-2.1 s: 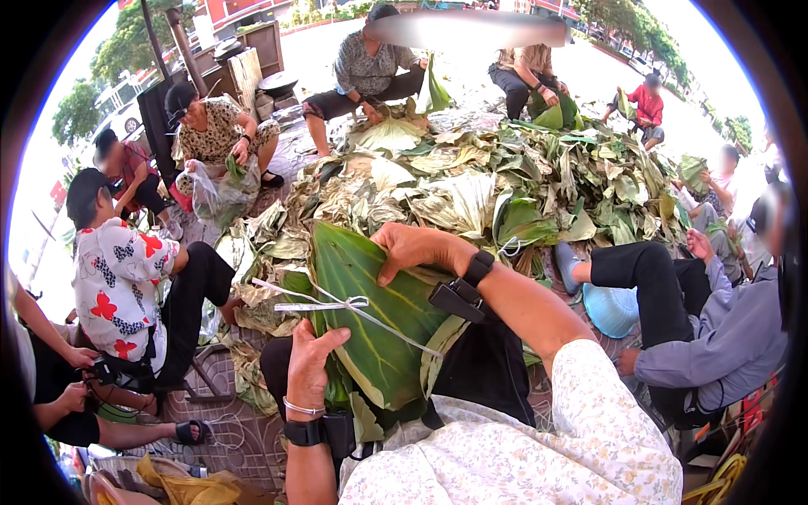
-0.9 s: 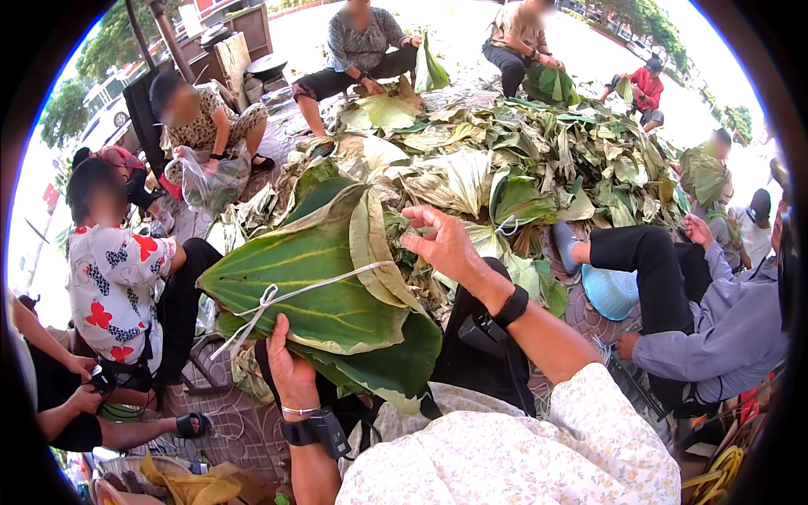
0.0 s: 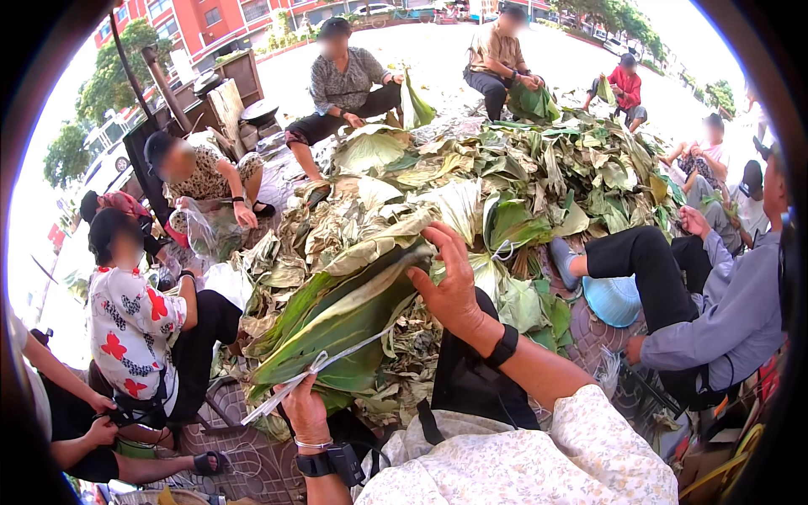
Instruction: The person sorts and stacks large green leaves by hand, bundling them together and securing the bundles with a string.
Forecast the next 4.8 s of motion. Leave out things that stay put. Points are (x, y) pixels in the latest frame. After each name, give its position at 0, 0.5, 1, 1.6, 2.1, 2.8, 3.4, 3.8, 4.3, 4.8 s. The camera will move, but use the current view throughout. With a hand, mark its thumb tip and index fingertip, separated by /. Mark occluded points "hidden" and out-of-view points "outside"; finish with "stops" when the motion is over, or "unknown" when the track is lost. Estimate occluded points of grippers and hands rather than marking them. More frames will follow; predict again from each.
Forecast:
bundle of large green leaves tied with white string: (338, 316) (339, 332) (364, 331) (364, 341) (348, 297) (340, 336) (362, 340) (359, 341) (345, 341) (329, 334)
left hand: (308, 371)/(291, 363) (318, 381)/(310, 366) (330, 367)/(304, 353) (343, 356)/(325, 335) (362, 361)/(360, 347) (325, 351)/(331, 340) (364, 361)/(359, 349) (357, 364)/(352, 345) (350, 353)/(338, 345) (315, 354)/(319, 343)
right hand: (417, 271)/(428, 230) (378, 342)/(375, 278) (411, 330)/(396, 280) (386, 334)/(367, 314) (368, 303)/(350, 284) (369, 379)/(339, 342) (336, 326)/(333, 294) (311, 320)/(339, 321) (288, 335)/(299, 336) (368, 383)/(356, 358)

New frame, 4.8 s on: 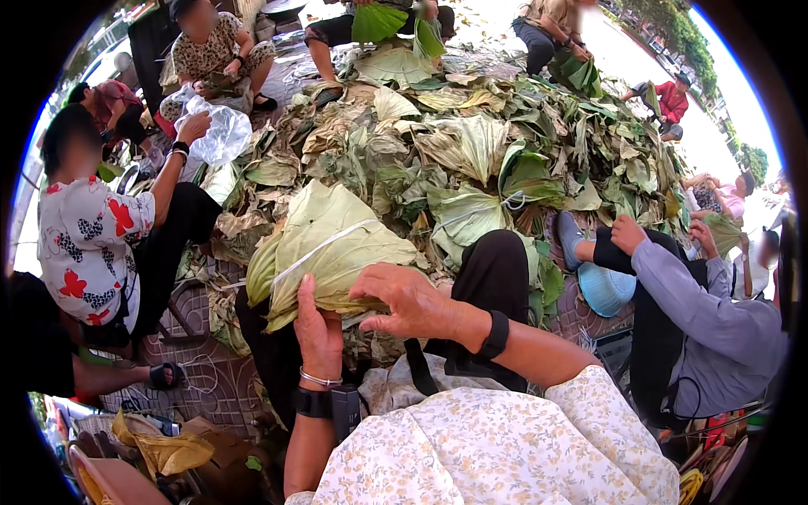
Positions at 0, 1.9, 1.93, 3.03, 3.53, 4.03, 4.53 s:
left hand: (307, 278)/(312, 264) (312, 298)/(315, 278) (310, 296)/(318, 279) (298, 287)/(298, 271) (304, 287)/(307, 272) (300, 288)/(302, 274) (297, 286)/(301, 270)
right hand: (367, 324)/(359, 293) (338, 323)/(344, 332) (339, 318)/(343, 328) (381, 328)/(367, 327) (366, 316)/(366, 323) (384, 305)/(377, 310) (406, 290)/(397, 291)

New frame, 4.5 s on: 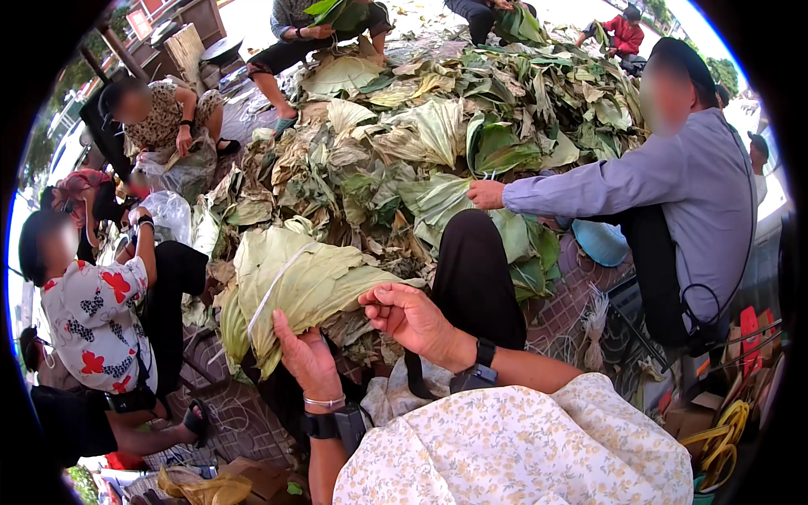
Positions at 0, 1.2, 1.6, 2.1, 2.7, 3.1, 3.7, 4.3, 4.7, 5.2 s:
bundle of large green leaves tied with white string: (300, 288) (304, 288) (302, 286) (306, 284) (305, 281) (297, 286) (290, 285) (311, 275) (303, 275) (293, 268)
right hand: (379, 295)/(370, 298) (354, 298)/(359, 310) (371, 323)/(376, 328) (383, 309)/(383, 317) (389, 297)/(384, 309) (400, 322)/(394, 333) (396, 332)/(379, 321) (329, 317)/(309, 290) (351, 343)/(335, 327) (359, 303)/(352, 294)

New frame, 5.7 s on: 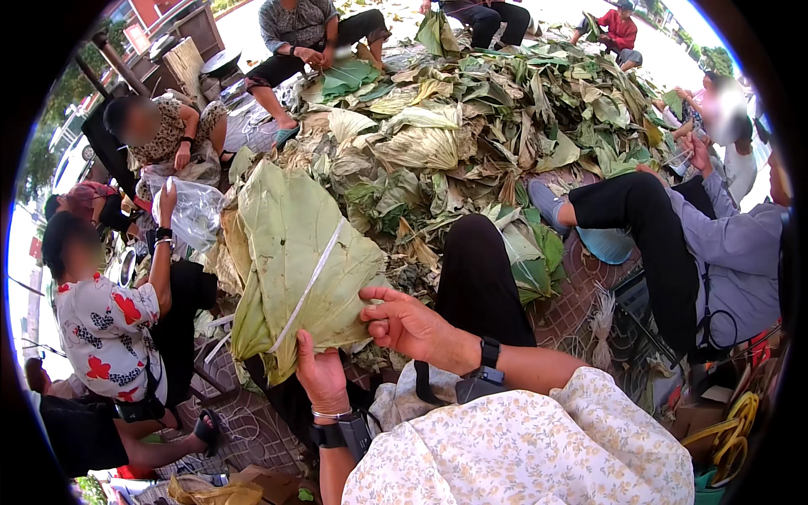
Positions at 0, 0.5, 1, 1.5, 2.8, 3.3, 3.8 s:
bundle of large green leaves tied with white string: (300, 268) (305, 270) (332, 278) (336, 285) (347, 299) (311, 283) (311, 260)
left hand: (298, 333)/(294, 310) (295, 335)/(303, 315) (308, 328)/(324, 305) (271, 352)/(311, 318) (351, 366)/(337, 340) (350, 363)/(336, 336) (361, 366)/(343, 342)
right hand: (372, 308)/(366, 295) (361, 311)/(365, 309) (356, 341)/(337, 293) (369, 334)/(342, 306) (381, 332)/(355, 325) (375, 306)/(373, 289) (367, 295)/(363, 294)

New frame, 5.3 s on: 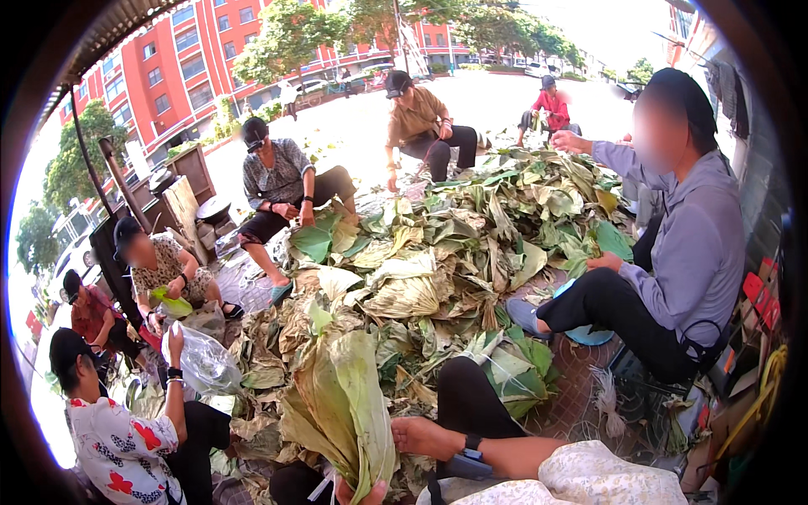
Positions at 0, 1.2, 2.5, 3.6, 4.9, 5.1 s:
bundle of large green leaves tied with white string: (343, 410) (338, 432) (337, 432) (340, 429) stops
left hand: (383, 486)/(359, 456) (359, 481)/(355, 471) (362, 483)/(350, 469) (373, 496)/(364, 483) (377, 492)/(367, 481) (379, 493)/(371, 480)
right hand: (386, 423)/(390, 428) (381, 465)/(383, 469) (392, 447)/(395, 452) (398, 442)/(404, 450) (402, 424)/(404, 428) (403, 422)/(404, 426)

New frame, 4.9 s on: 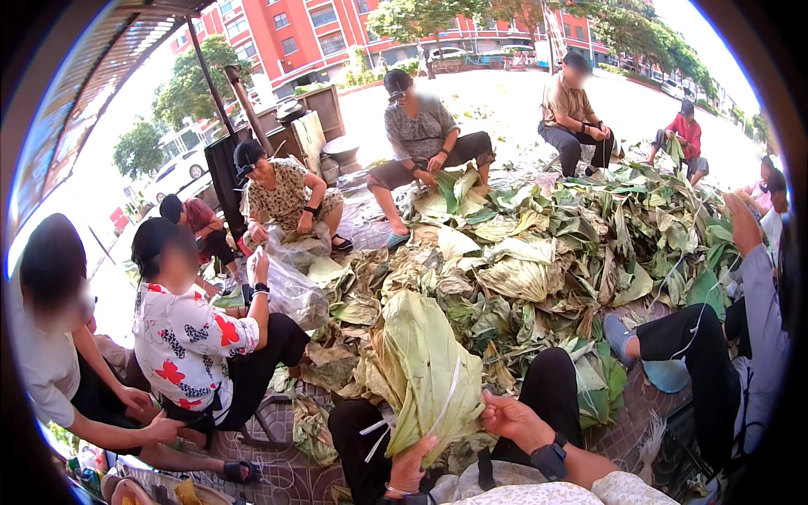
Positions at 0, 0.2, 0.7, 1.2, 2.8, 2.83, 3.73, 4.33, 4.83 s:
left hand: (433, 452)/(431, 437) (434, 453)/(435, 437) (435, 452)/(436, 438) (431, 445)/(432, 433) (400, 445)/(406, 440) (401, 445)/(407, 440) (411, 449)/(404, 430) (420, 448)/(406, 425) (430, 440)/(419, 420)
right hand: (485, 394)/(484, 399) (487, 392)/(486, 397) (486, 396)/(488, 403) (491, 401)/(491, 407) (484, 397)/(486, 406) (485, 397)/(486, 406) (494, 394)/(496, 402) (599, 355)/(595, 360) (596, 409)/(596, 404)

